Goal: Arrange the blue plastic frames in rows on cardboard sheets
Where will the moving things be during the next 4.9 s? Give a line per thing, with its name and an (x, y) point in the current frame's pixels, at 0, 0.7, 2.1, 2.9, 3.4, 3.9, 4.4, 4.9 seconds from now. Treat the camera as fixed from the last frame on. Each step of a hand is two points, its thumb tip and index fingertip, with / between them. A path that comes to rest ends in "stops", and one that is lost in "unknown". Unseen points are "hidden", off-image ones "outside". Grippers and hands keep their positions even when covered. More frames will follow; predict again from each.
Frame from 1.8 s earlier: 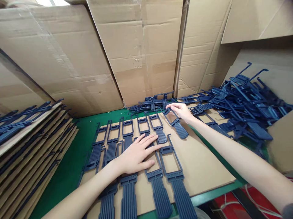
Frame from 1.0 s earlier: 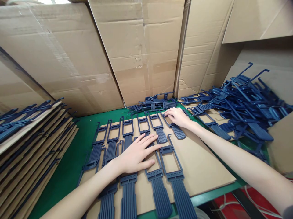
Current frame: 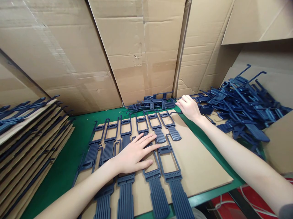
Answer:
blue plastic frame: (196, 110) (204, 78) (198, 168) stops
blue plastic frame: (214, 124) (214, 124) (214, 124) (213, 125) (200, 121) (187, 122) (187, 121) (185, 121)
left hand: (152, 162)/(163, 145) (152, 162)/(162, 146) (171, 170)/(176, 152) (187, 141)/(180, 125) stops
right hand: (177, 103)/(177, 106) (227, 59)/(207, 64) (180, 133)/(190, 141) (198, 122)/(201, 117) (187, 118)/(190, 117) (179, 121)/(182, 120) (179, 119)/(184, 117) (178, 117)/(181, 115)

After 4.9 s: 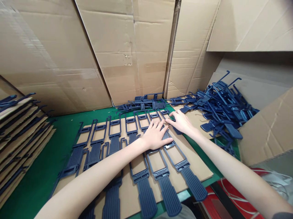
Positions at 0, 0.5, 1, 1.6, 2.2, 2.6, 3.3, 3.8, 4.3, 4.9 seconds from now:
blue plastic frame: (189, 108) (189, 109) (188, 95) (184, 110) (191, 117) (199, 139) (194, 151) (193, 155) stops
left hand: (174, 140)/(169, 126) (174, 140)/(169, 127) (173, 140)/(168, 127) (174, 140)/(169, 127) (172, 109)/(173, 115) (180, 136)/(182, 138) (187, 179)/(192, 163) (184, 177)/(191, 164) (181, 167)/(183, 144) (176, 162)/(178, 141)
right hand: (167, 118)/(170, 116) (182, 111)/(181, 108) (187, 89)/(186, 85) (190, 99)/(191, 98) (201, 123)/(210, 115) (206, 139)/(203, 134) (201, 151)/(197, 145) (200, 154)/(196, 149) (178, 132)/(178, 123) (181, 133)/(181, 128)

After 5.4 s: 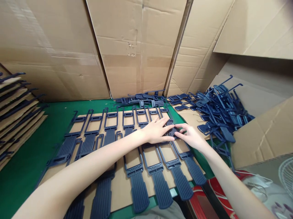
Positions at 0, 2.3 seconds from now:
blue plastic frame: (185, 155) (188, 162)
cardboard sheet with rows of blue frames: (128, 154) (135, 162)
left hand: (174, 140)/(174, 126) outside
right hand: (175, 132)/(174, 127) (200, 169)/(196, 162)

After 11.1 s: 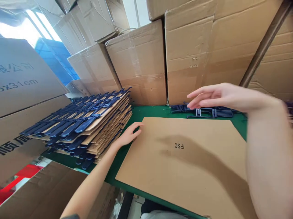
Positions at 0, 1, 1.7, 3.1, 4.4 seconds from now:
blue plastic frame: (212, 113) (212, 113) (212, 113) (215, 114) (191, 118)
left hand: (141, 130)/(145, 127) (144, 121)/(145, 116) (141, 123)/(147, 124) (142, 126)/(147, 125) (142, 126)/(147, 125)

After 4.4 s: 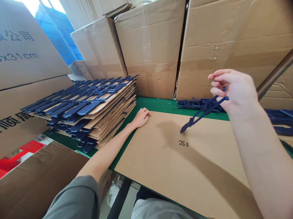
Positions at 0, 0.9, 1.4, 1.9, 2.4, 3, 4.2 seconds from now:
blue plastic frame: (203, 113) (168, 133) (172, 140) (166, 144) (152, 131) (153, 130) (147, 125)
left hand: (145, 117)/(150, 117) (145, 117)/(150, 117) (145, 117)/(150, 117) (145, 117)/(152, 115) (148, 115)/(151, 112) (152, 116)/(152, 113) (148, 114)/(150, 114)
right hand: (209, 81)/(217, 76) (174, 101)/(173, 100) (173, 116)/(171, 118) (166, 139)/(164, 141) (148, 133)/(151, 128) (151, 128)/(153, 129) (209, 104)/(213, 98)

